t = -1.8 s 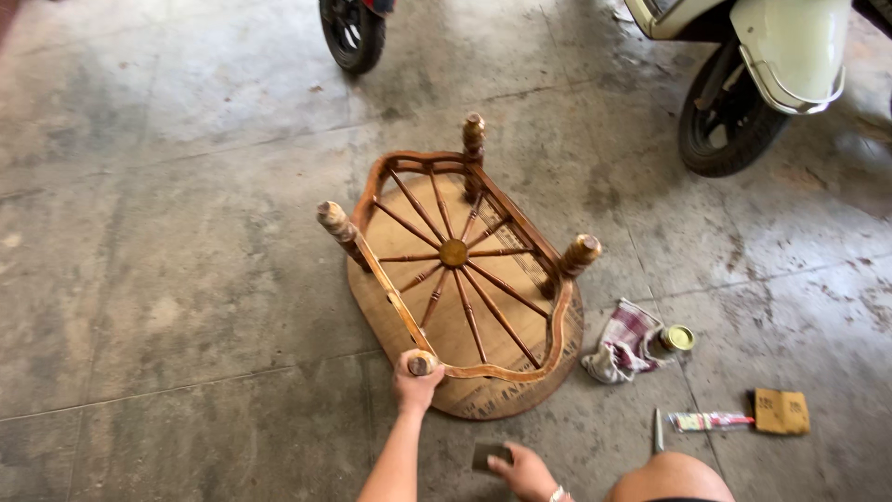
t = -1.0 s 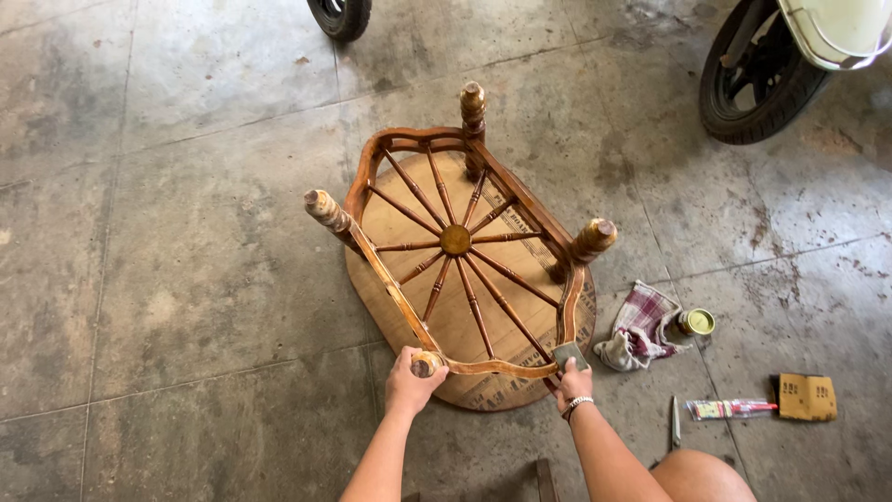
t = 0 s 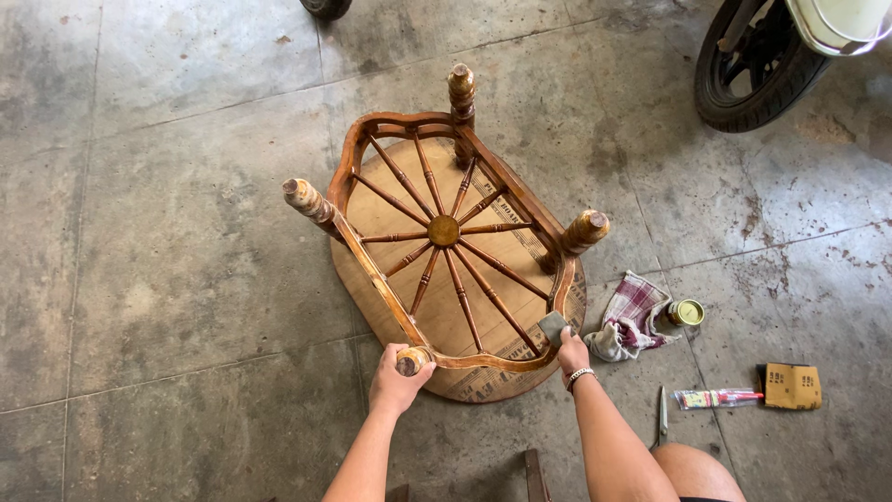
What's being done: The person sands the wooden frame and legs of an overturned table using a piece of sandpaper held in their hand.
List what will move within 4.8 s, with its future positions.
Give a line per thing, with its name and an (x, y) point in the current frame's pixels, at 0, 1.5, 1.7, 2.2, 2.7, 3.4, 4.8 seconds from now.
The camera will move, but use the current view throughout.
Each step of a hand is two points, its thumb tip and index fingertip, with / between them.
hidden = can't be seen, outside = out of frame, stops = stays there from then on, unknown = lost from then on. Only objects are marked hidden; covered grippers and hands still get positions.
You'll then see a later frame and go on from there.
wooden table with turned legs: (449, 254) (445, 287) (446, 283) (436, 268) (430, 244) (437, 235) (481, 431)
folded grey sandpaper piece: (553, 328) (506, 325) (505, 311) (490, 240) (490, 203) (542, 336) outside
left hand: (434, 366)/(407, 351) (481, 498)/(484, 446) (510, 490)/(516, 429) (460, 431)/(465, 421) (409, 397)/(421, 387) (397, 358)/(393, 353) outside
right hand: (565, 318)/(553, 324) (524, 325)/(511, 315) (522, 308)/(515, 306) (507, 235)/(502, 234) (508, 190)/(496, 185) (547, 340)/(545, 323) outside

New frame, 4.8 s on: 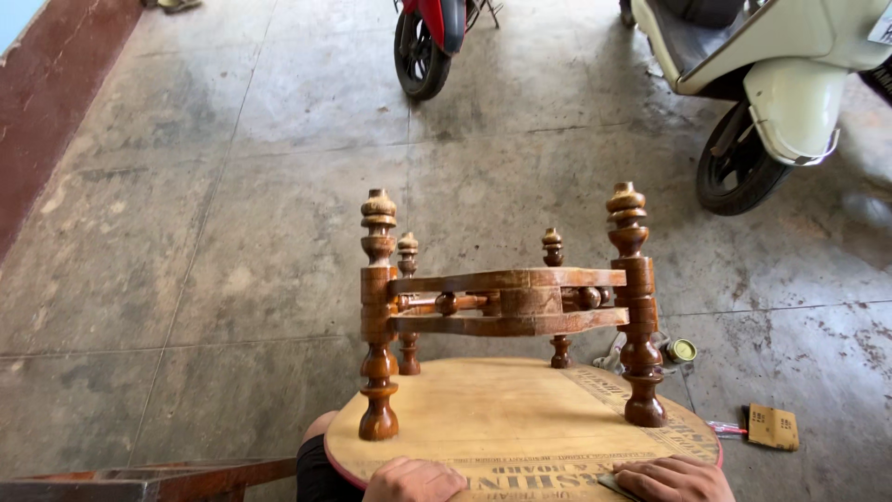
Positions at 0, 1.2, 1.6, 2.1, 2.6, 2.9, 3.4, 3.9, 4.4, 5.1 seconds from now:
wooden table with turned legs: (502, 335) (494, 343) (493, 337) (496, 335) (493, 337) (494, 339) (501, 343) (509, 344) (523, 345) (521, 346)
folded grey sandpaper piece: (617, 485) (530, 333) (547, 335) (540, 333) (506, 339) (520, 345) (545, 341) (567, 348) (559, 302) (573, 328)
left hand: (456, 491)/(456, 483) (494, 329)/(478, 280) (493, 329)/(481, 278) (493, 329)/(483, 280) (495, 327)/(482, 280) (494, 334)/(482, 283) (494, 337)/(486, 285) (495, 342)/(483, 289) (504, 335)/(491, 286) (552, 375)/(531, 283)
right hand: (635, 489)/(622, 471) (524, 328)/(546, 320) (542, 333)/(569, 324) (536, 330)/(568, 333) (505, 337)/(532, 339) (514, 338)/(548, 346) (541, 336)/(578, 349) (560, 343)/(586, 349) (558, 295)/(583, 306) (569, 325)/(589, 326)

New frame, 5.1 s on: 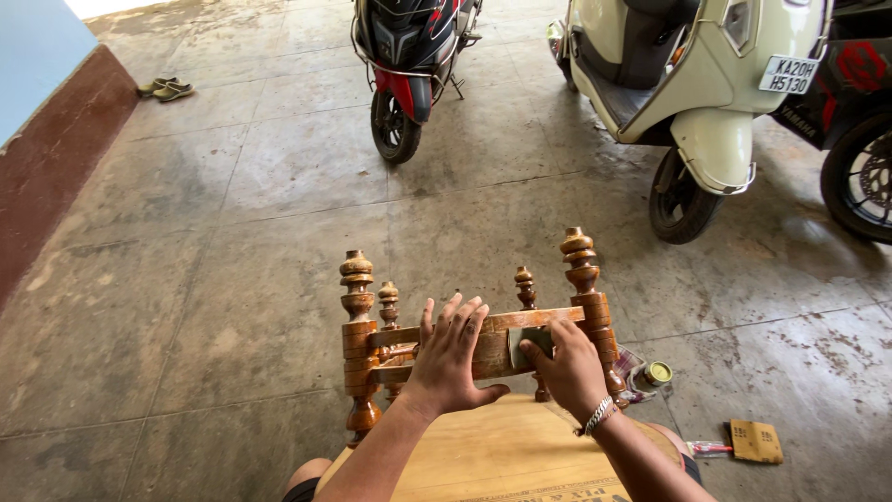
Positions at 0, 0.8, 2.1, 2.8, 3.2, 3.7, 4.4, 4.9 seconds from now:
wooden table with turned legs: (482, 368) (510, 368) (508, 372) (503, 370) (477, 367) (472, 379) (474, 348) (470, 344)
folded grey sandpaper piece: (528, 347) (572, 316) (569, 319) (590, 312) (609, 313) (604, 330) (608, 310) (597, 310)
left hand: (512, 393)/(483, 308) (532, 375)/(507, 312) (533, 385)/(508, 319) (531, 364)/(489, 298) (332, 319)/(360, 338) (350, 328)/(354, 364) (356, 326)/(364, 355) (354, 324)/(361, 347)
right hand: (524, 345)/(543, 345) (570, 303)/(580, 317) (571, 307)/(578, 317) (594, 304)/(598, 313) (612, 306)/(600, 314) (609, 317)/(594, 327) (612, 313)/(604, 316) (607, 302)/(598, 304)

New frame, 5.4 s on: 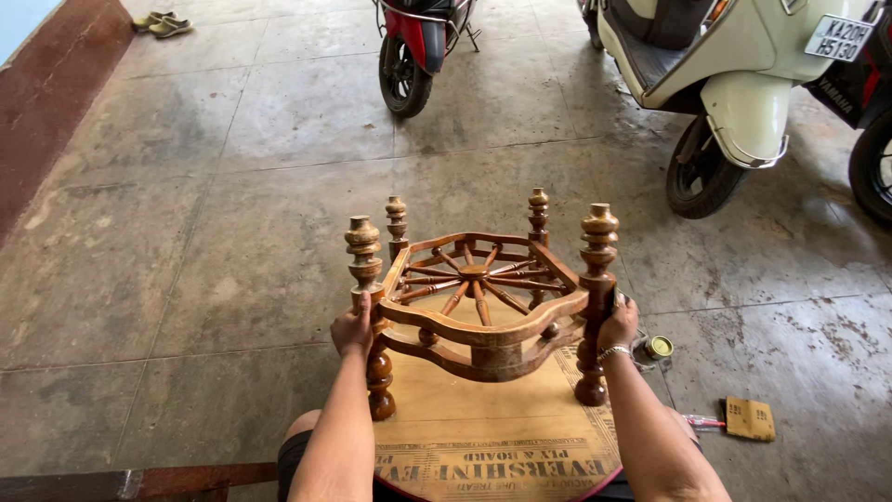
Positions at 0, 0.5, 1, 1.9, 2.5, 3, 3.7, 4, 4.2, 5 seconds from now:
folded grey sandpaper piece: (615, 298) (609, 301) (609, 299) (529, 369) (520, 370) (538, 349) (527, 359) (530, 357) (521, 363) (531, 358)
left hand: (366, 294)/(368, 313) (369, 296)/(369, 314) (369, 298)/(370, 313) (530, 340)/(483, 347) (525, 332)/(482, 348) stops
right hand: (624, 288)/(616, 283) (622, 291)/(612, 291) (620, 288)/(610, 291) (532, 360)/(529, 371) (529, 359)/(524, 371) (547, 342)/(539, 360) (534, 352)/(526, 370) (539, 348)/(530, 367) (532, 352)/(523, 369) (537, 353)/(531, 375)

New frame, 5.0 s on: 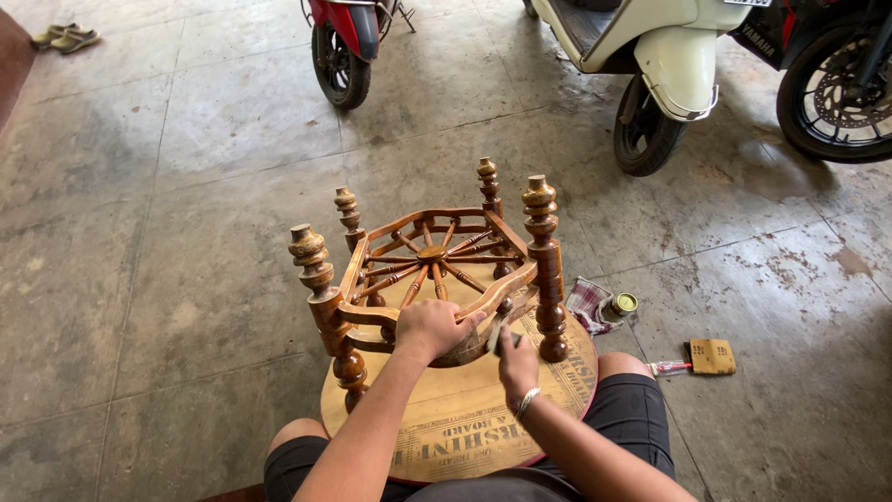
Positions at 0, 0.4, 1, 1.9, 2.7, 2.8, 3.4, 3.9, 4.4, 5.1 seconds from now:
folded grey sandpaper piece: (500, 335) (493, 337) (491, 334) (496, 338) (498, 330) (495, 333) (508, 323) (501, 330) (502, 335) (544, 359)
left hand: (485, 316)/(450, 336) (486, 317)/(449, 335) (487, 320)/(449, 338) (488, 321)/(450, 341) (491, 325)/(450, 341) (492, 323)/(451, 339) (491, 322)/(453, 338) (492, 321)/(454, 338) (492, 321)/(454, 338) (490, 317)/(463, 313)
right hand: (506, 329)/(503, 351) (488, 327)/(505, 343) (491, 323)/(515, 328) (498, 328)/(522, 330) (490, 322)/(516, 320) (489, 326)/(515, 325) (499, 321)/(527, 316) (487, 331)/(516, 327) (492, 340)/(517, 330) (542, 355)/(555, 337)

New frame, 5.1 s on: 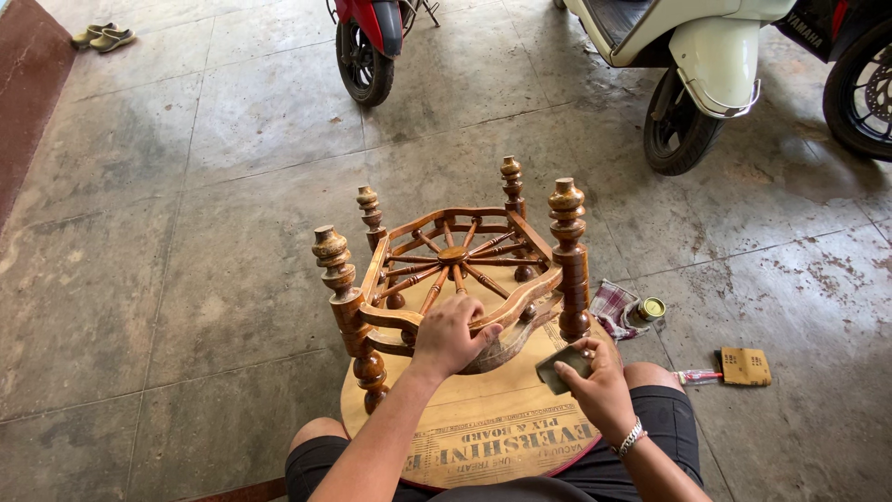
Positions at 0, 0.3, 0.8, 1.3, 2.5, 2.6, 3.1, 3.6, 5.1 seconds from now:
folded grey sandpaper piece: (560, 368) (547, 396) (545, 392) (522, 329) (510, 347) (509, 347) (510, 349) (510, 353) (511, 336)
left hand: (504, 325)/(477, 319) (538, 403)/(524, 386) (524, 392)/(527, 396) (489, 315)/(459, 334) (487, 319)/(454, 342) (486, 320)/(453, 342) (489, 319)/(455, 340) stops
right hand: (558, 365)/(572, 346) (544, 389)/(540, 370) (541, 390)/(524, 383) (529, 336)/(517, 325) (520, 355)/(498, 334) (524, 357)/(498, 335) (529, 361)/(503, 337) (538, 369)/(509, 344) (518, 347)/(506, 344)

